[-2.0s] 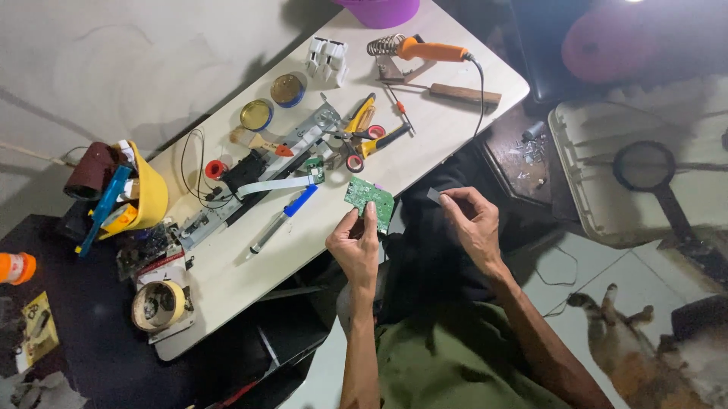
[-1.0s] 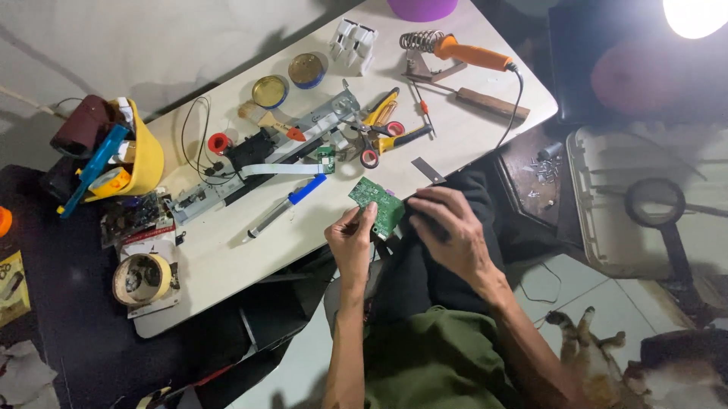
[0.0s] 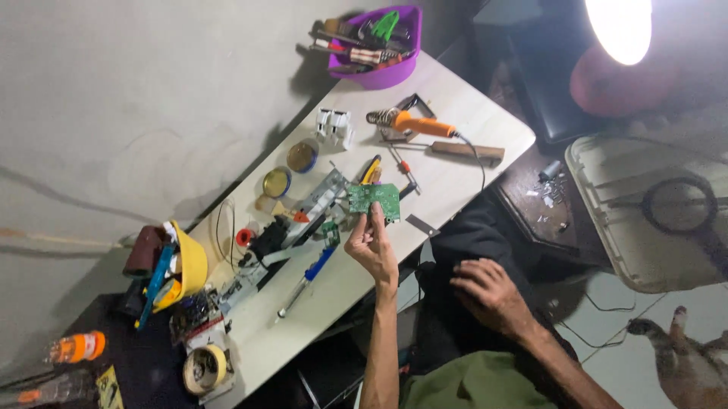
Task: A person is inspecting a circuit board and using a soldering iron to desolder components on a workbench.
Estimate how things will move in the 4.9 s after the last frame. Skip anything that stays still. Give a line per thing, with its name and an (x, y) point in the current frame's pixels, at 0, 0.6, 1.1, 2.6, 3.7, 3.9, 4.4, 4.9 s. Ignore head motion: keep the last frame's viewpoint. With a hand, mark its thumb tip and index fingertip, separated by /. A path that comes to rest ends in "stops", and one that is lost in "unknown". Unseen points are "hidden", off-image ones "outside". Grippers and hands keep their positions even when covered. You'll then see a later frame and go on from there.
left hand: (379, 204)/(383, 207) (395, 198)/(394, 201) (391, 217)/(389, 218) (390, 207)/(391, 211) stops
right hand: (456, 295)/(453, 281) (454, 277)/(452, 270) stops

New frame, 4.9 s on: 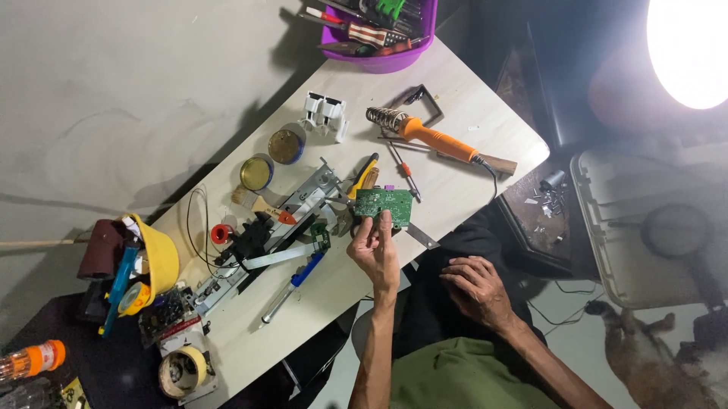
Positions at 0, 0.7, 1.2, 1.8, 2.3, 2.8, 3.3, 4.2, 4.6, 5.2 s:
green circuit board: (383, 207) (361, 248) (353, 258) (354, 269) stops
orange soldering iron: (421, 132) (421, 132) (421, 132) (421, 132) (433, 140) (445, 224) (428, 245) (451, 246) stops
wooden-handled metal file: (478, 160) (478, 160) (478, 160) (478, 160) (478, 160) (478, 160) (458, 149) (516, 192) (498, 210) (495, 211)
left hand: (386, 216)/(388, 221) (363, 258)/(360, 247) (335, 264)/(329, 249) (320, 288)/(314, 270) (412, 254)/(411, 235) (446, 234)/(470, 223) (424, 256)/(448, 259) (450, 256)/(464, 264) (446, 252)/(458, 258) (448, 269)/(457, 265)
right hand: (444, 287)/(442, 279) (450, 273)/(448, 271) (532, 171)/(516, 179) (433, 158)/(446, 120) (451, 163)/(449, 140) (492, 288)/(471, 242) (469, 157)/(471, 140) (526, 216)/(527, 185) (510, 232)/(508, 206) (504, 231)/(497, 207)

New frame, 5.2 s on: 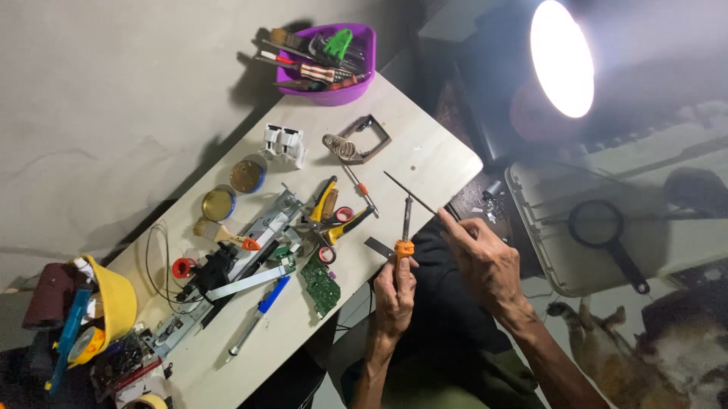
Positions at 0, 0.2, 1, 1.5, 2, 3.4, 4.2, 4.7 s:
wooden-handled metal file: (438, 216) (449, 207) (440, 222) (440, 219) (455, 213) (456, 217) (449, 213) (460, 204)
left hand: (406, 275)/(413, 272) (403, 267)/(418, 274) (400, 258)/(418, 273) (403, 258)/(422, 274) (413, 259)/(429, 263) (417, 260)/(403, 255) (422, 260)/(409, 251) (411, 263)/(416, 256)
right hand: (448, 233)/(438, 212) (456, 224)/(448, 201) (450, 241)/(441, 222) (448, 237)/(440, 216) (467, 234)/(459, 212) (465, 237)/(458, 217) (455, 230)/(448, 209) (466, 222)/(459, 202)

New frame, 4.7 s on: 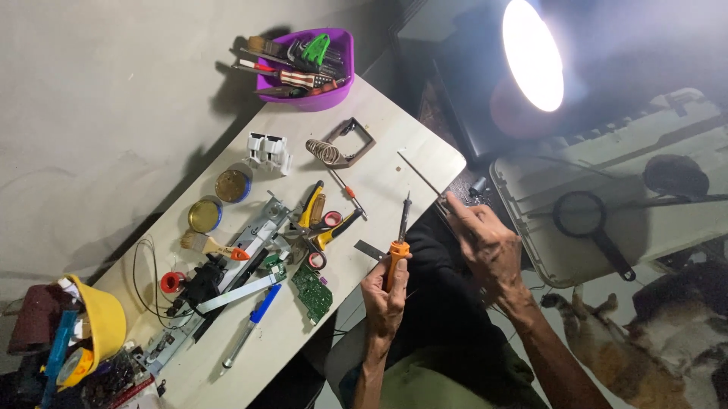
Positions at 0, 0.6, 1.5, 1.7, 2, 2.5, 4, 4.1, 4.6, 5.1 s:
wooden-handled metal file: (446, 200) (434, 214) (437, 204) (434, 212) stops
left hand: (401, 262)/(406, 254) (396, 255)/(415, 258) (395, 258)/(413, 264) (392, 252)/(411, 259) (389, 252)/(410, 259) (389, 257)/(410, 264) (391, 260)/(409, 266) (391, 260)/(410, 267) (390, 257)/(408, 263) (391, 261)/(410, 268)
right hand: (453, 218)/(446, 198) (444, 231)/(434, 212) (443, 223)/(443, 196) (444, 229)/(434, 210) (440, 232)/(430, 215) (438, 232)/(428, 214) (445, 232)/(438, 210) (442, 230)/(436, 210) (442, 234)/(436, 214) (437, 233)/(436, 208)

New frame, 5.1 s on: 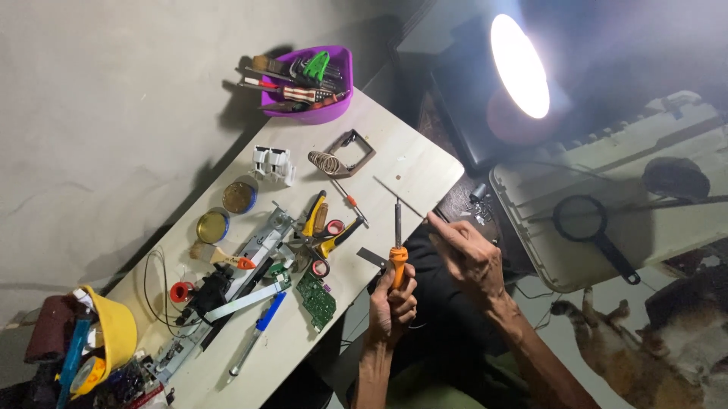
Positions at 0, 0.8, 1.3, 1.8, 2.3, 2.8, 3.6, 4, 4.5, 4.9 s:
left hand: (392, 267)/(411, 274) (386, 268)/(402, 273) (391, 270)/(407, 274) (392, 264)/(413, 271) (394, 263)/(412, 269) (406, 263)/(406, 289) (406, 263)/(405, 284) (403, 264)/(396, 257) stops

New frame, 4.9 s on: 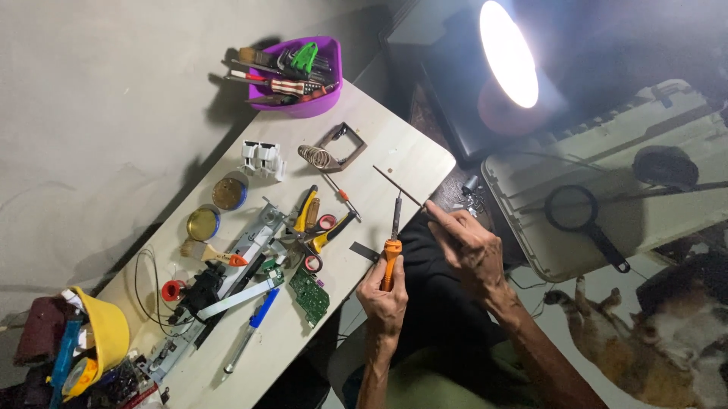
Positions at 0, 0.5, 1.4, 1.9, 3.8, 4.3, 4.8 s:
orange soldering iron: (391, 252) (389, 254) (327, 270) (299, 259) (224, 198) (249, 241) (385, 242)
wooden-handled metal file: (425, 209) (430, 192) (386, 148) stops
left hand: (398, 258)/(393, 251) (394, 262)/(398, 272) (329, 278)/(341, 257) (304, 271)/(317, 248) unknown
right hand: (434, 227)/(427, 207) (436, 210)/(433, 184) (381, 163)/(383, 157) (362, 278)/(351, 251) (217, 205)/(216, 193) (256, 249)/(249, 230) (407, 238)/(391, 236)

